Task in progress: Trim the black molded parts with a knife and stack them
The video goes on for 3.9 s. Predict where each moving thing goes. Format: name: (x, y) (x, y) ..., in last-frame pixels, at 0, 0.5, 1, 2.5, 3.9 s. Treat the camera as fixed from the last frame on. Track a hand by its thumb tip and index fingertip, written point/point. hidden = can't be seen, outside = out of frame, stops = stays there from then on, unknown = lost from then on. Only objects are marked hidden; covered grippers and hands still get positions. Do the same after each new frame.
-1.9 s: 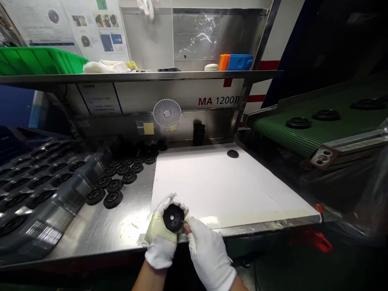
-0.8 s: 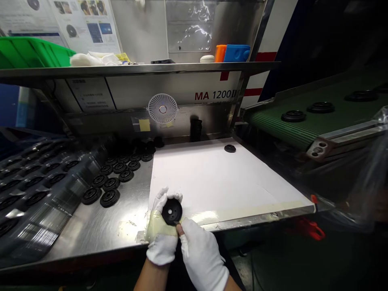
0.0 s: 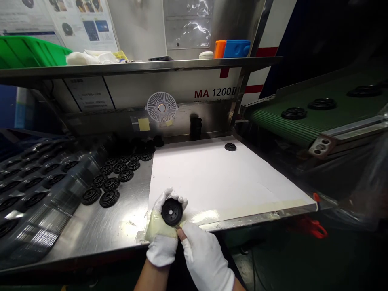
black round molded part: (172, 212) (173, 212) (179, 214) (181, 238) (181, 237)
utility knife: (180, 230) (230, 200) (269, 225) (231, 239) (232, 240)
left hand: (172, 202)/(169, 190) (165, 195)/(169, 187) (175, 201)/(180, 198) (181, 235)/(182, 219) (180, 230)/(182, 218)
right hand: (185, 230)/(184, 240) (227, 207)/(223, 189) (242, 211)/(228, 197) (193, 231)/(195, 240) (194, 229)/(196, 239)

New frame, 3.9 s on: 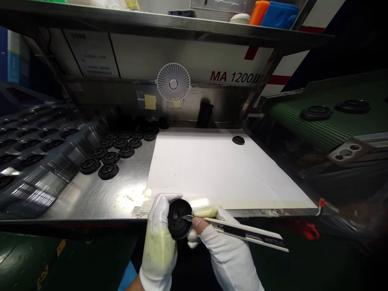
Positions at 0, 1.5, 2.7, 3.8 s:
utility knife: (236, 230) (236, 230) (239, 222) (231, 222)
left hand: (178, 212)/(182, 200) (177, 214)/(181, 201) (177, 200)/(183, 194) (185, 216)/(180, 206)
right hand: (196, 214)/(196, 223) (196, 215)/(195, 222) (205, 209)/(204, 220) (201, 216)/(202, 221)

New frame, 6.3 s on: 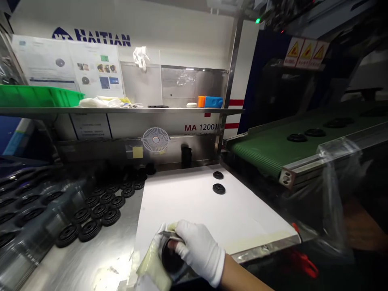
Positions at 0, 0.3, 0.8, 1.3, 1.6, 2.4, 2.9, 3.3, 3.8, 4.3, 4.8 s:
black round molded part: (172, 254) (156, 249) (158, 250) (159, 246) (159, 245) (160, 249) (164, 249) (165, 247) (164, 250) stops
utility knife: (170, 234) (183, 244) (174, 253) (174, 253) (169, 261) (174, 257) (176, 262) (173, 268) (173, 268) (173, 271) (173, 272)
left hand: (167, 230)/(173, 225) (157, 231)/(156, 224) (160, 232)/(161, 226) (161, 232)/(160, 221) (158, 231)/(159, 218) (160, 231)/(162, 219) (162, 232)/(166, 220) (162, 227)/(163, 220) (161, 230)/(162, 219) (160, 231)/(162, 220) (161, 231)/(163, 225)
right hand: (174, 242)/(169, 235) (186, 244)/(185, 256) (177, 252)/(177, 261) (176, 253)/(174, 264) (171, 259)/(170, 270) (176, 257)/(173, 260) (178, 262)/(176, 272) (176, 268)/(175, 279) (176, 270)/(175, 280) (176, 272)/(175, 283) (176, 272)/(175, 285)

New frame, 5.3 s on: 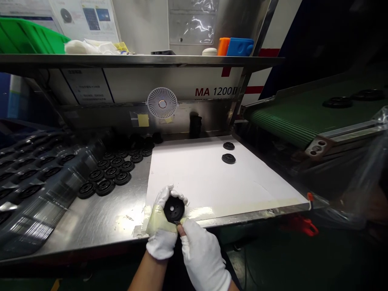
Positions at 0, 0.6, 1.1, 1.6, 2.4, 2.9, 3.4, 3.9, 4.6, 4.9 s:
black round molded part: (174, 209) (172, 209) (169, 210) (169, 210) (168, 211) (163, 207) (161, 205) (174, 216) (171, 221) (172, 220)
utility knife: (180, 226) (186, 218) (182, 220) (180, 222) (175, 228) (186, 230) (202, 228) (217, 227) (187, 227) (189, 225)
left hand: (170, 193)/(172, 187) (173, 195)/(173, 189) (166, 196)/(168, 191) (171, 199)/(167, 190) (165, 196)/(167, 192) (158, 195)/(159, 188) (170, 200)/(165, 188) (180, 207)/(173, 202) (177, 219)/(169, 204) (177, 224)/(169, 209)
right hand: (185, 227)/(183, 235) (189, 220)/(187, 225) (186, 221)/(183, 228) (184, 221)/(182, 228) (181, 227)/(180, 235) (184, 225)/(188, 249) unknown

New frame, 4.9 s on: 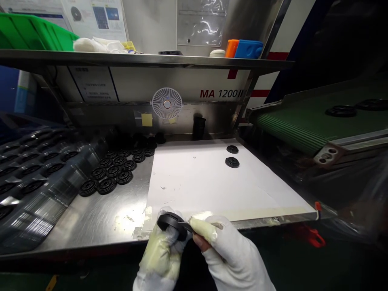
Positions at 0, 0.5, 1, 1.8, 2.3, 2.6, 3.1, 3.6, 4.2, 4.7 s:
black round molded part: (174, 224) (173, 223) (177, 217) (165, 239) (171, 233) (171, 241) (171, 244) (170, 244) (174, 249) (176, 245)
utility knife: (193, 231) (194, 254) (236, 188) (239, 238) (248, 245) (232, 241) (237, 250) (233, 249) (228, 243) (236, 247)
left hand: (179, 228)/(171, 212) (179, 222)/(178, 211) (169, 210)/(177, 197) (167, 211)/(184, 210) (169, 207)/(185, 202) (174, 215)/(190, 212) (178, 234)/(182, 217) (179, 230)/(184, 215) (181, 231)/(186, 219) (186, 234)/(189, 219)
right hand: (200, 243)/(188, 228) (202, 257)/(190, 232) (233, 189)/(231, 184) (215, 221)/(205, 214) (223, 241)/(218, 230) (196, 236)/(197, 248) (195, 236)/(193, 235) (194, 233)/(197, 236) (196, 235)/(197, 244) (196, 235)/(197, 242)

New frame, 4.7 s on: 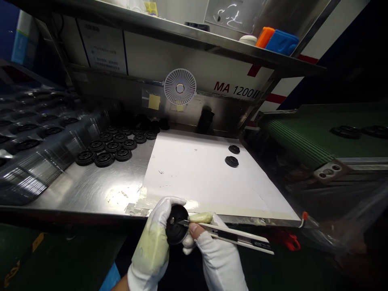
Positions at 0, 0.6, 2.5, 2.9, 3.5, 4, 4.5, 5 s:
black round molded part: (176, 224) (173, 222) hidden (121, 164) stops
black round molded part: (346, 132) (346, 132) (226, 178) (206, 186) (172, 199) (173, 196) (174, 201) (168, 205)
utility knife: (229, 235) (225, 233) (214, 164) (198, 183) (184, 203) (175, 210) (180, 208) (172, 214)
right hand: (192, 219)/(190, 226) (188, 218)/(188, 225) (226, 168)/(225, 167) (198, 186)/(194, 193) (186, 203)/(183, 209) (179, 209)/(176, 215) (183, 207)/(179, 215) (177, 211)/(172, 220)

